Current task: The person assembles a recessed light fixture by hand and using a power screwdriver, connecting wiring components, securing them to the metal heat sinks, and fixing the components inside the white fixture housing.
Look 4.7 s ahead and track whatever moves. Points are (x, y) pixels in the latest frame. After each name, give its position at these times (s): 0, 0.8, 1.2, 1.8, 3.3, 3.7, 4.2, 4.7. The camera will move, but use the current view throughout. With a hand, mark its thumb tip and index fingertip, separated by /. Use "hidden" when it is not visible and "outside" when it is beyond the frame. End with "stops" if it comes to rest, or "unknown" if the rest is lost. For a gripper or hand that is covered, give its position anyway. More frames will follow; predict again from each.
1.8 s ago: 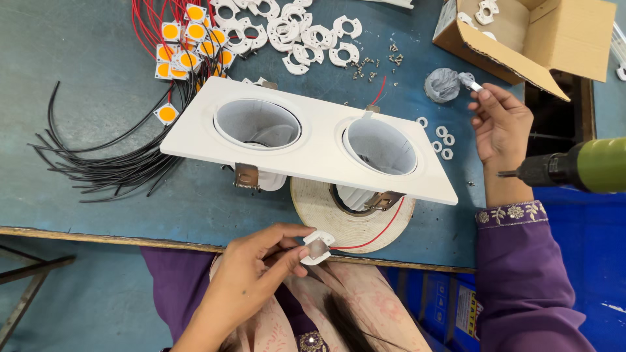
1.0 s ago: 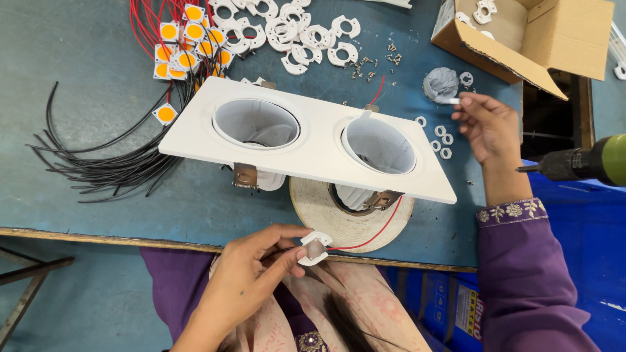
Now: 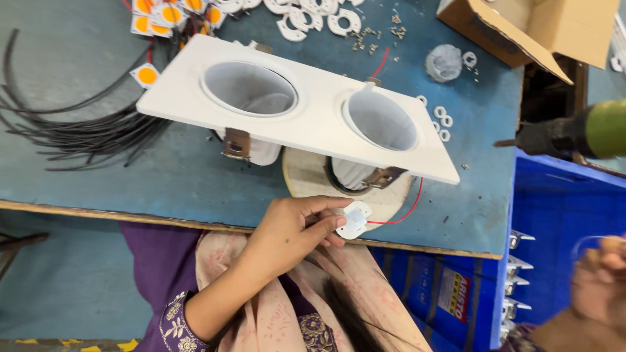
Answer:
LED chip in white holder with wires: (353, 220) (415, 214) (416, 215) (417, 214) (411, 215) (411, 215) (410, 214) (406, 211)
flat paste applicator stick: (502, 129) (477, 220) (464, 218) (447, 213) (430, 219) stops
left hand: (339, 220)/(350, 200) (404, 212)/(413, 195) (403, 214)/(414, 197) (404, 214)/(415, 195) (393, 210)/(408, 199) (393, 211)/(406, 198) stops
right hand: (624, 260)/(613, 253) (499, 219)/(493, 214) (486, 217)/(481, 212) (472, 213)/(467, 204) (450, 225)/(442, 225) (454, 230)/(450, 231) (457, 226)/(460, 219) (457, 227)/(461, 218)

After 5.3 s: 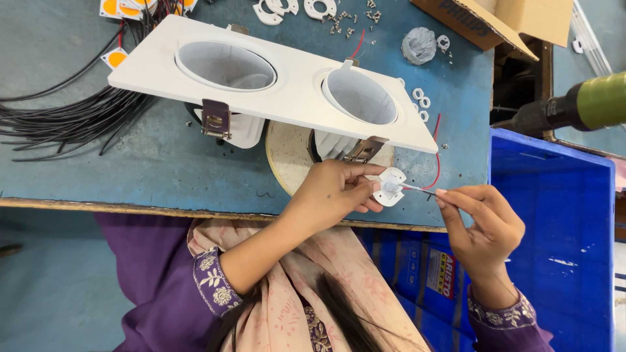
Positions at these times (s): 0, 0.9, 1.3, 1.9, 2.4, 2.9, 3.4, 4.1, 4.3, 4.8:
flat paste applicator stick: (418, 189) (418, 198) (422, 191) (417, 190) (452, 170) (449, 67) (430, 54) (435, 54) stops
left hand: (374, 184)/(388, 171) (371, 184)/(385, 175) (380, 188)/(393, 169) (377, 184)/(385, 168) (375, 182)/(385, 168) (374, 182)/(383, 172) (372, 180)/(376, 183) (369, 180)/(370, 185) stops
right hand: (439, 196)/(443, 191) (445, 197)/(435, 197) (445, 191)/(442, 183) (440, 195)/(436, 186) (473, 176)/(471, 166) (461, 81)/(461, 74) (440, 64)/(455, 60) (505, 290)/(516, 261) (476, 294)/(465, 277) (522, 270)/(505, 269)

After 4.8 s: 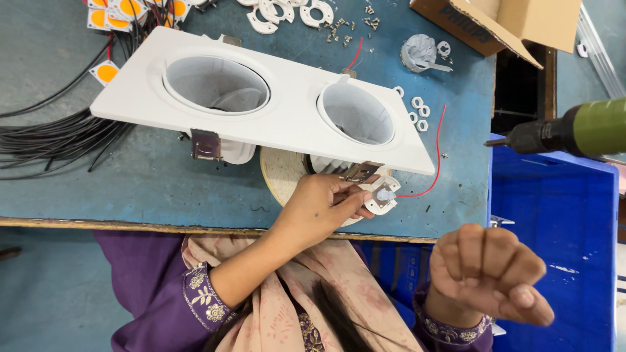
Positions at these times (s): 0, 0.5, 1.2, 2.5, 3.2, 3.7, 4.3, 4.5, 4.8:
left hand: (368, 196)/(370, 195) (369, 195)/(369, 198) (364, 195)/(372, 180) (360, 190)/(367, 178) (356, 188)/(365, 178) (361, 188)/(369, 174) (357, 190)/(366, 177) (359, 190)/(365, 182) (358, 187)/(363, 187)
right hand: (521, 292)/(504, 288) (501, 269)/(522, 271) (530, 223)/(545, 243) (551, 97)/(558, 95) (543, 137)/(557, 140) (490, 173)/(498, 165) (476, 223)/(488, 211) (476, 225)/(488, 211) (478, 221)/(491, 206)

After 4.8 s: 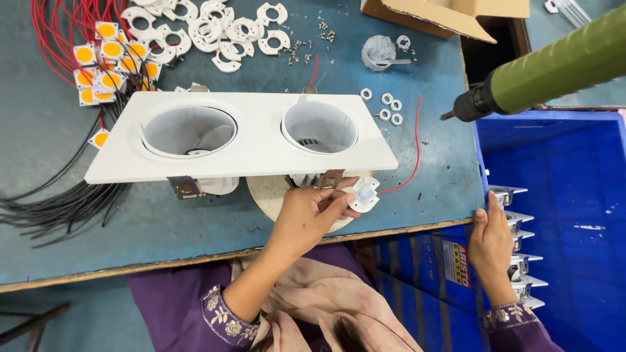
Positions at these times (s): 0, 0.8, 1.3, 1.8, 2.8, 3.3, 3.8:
LED chip in white holder with wires: (364, 195) (360, 203) (366, 203) (371, 206) (358, 195) (367, 191) (368, 173)
left hand: (347, 198)/(354, 197) (345, 206)/(354, 187) (353, 205)/(361, 188) (356, 209)/(366, 190) (344, 197)/(353, 178) (349, 191)/(360, 175) (355, 176)/(363, 158)
right hand: (481, 209)/(492, 192) (252, 337)/(253, 323) (328, 310)/(315, 299) (370, 295)/(359, 277) (391, 232)/(399, 225) (396, 235)/(404, 231) (402, 216)/(407, 217)

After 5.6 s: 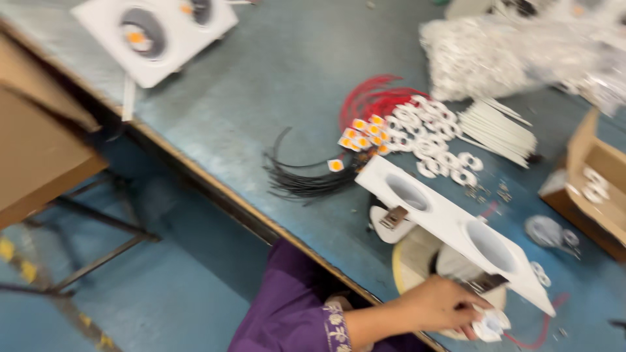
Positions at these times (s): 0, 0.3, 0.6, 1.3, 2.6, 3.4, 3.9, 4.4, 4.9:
LED chip in white holder with wires: (491, 325) (489, 314) (490, 305) (484, 303) (516, 318) (498, 274) (491, 275) stops
left hand: (474, 315)/(488, 310) (476, 303)/(491, 300) (479, 296)/(490, 289) (476, 296)/(482, 287) (502, 304)/(512, 293) (488, 263)/(493, 248) (480, 264)/(484, 248) (476, 267)/(483, 251) (475, 262)/(482, 247)

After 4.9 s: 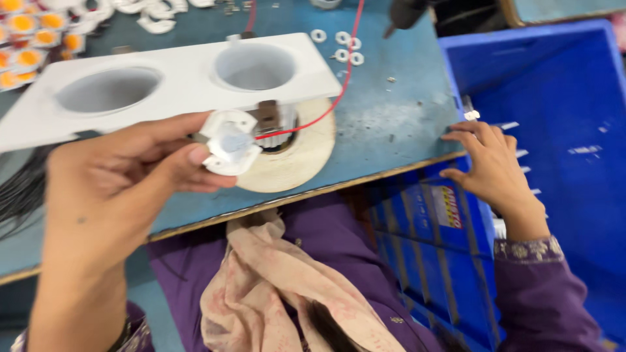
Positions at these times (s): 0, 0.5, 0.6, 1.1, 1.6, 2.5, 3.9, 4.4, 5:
LED chip in white holder with wires: (231, 143) (244, 130) (246, 131) (220, 125) (186, 116) (216, 113) (286, 133) (279, 141) (278, 128)
white twin recessed light housing: (186, 84) (186, 84) (186, 84) (186, 84) (186, 84) (209, 143) (206, 148) stops
left hand: (196, 147)/(205, 115) (216, 133)/(222, 106) (216, 132)/(222, 105) (193, 124)/(197, 97) (147, 126)/(161, 93) (178, 120)/(198, 88) (245, 158)/(263, 130) (254, 180)/(256, 163) (259, 163)/(262, 145)
right hand: (439, 177)/(441, 137) (442, 159)/(441, 133) (443, 155)/(440, 132) (469, 113)/(469, 115) (407, 145)/(407, 157) (296, 193)/(292, 165) (323, 126)/(305, 119) (321, 125)/(296, 121) (310, 119)/(299, 111)

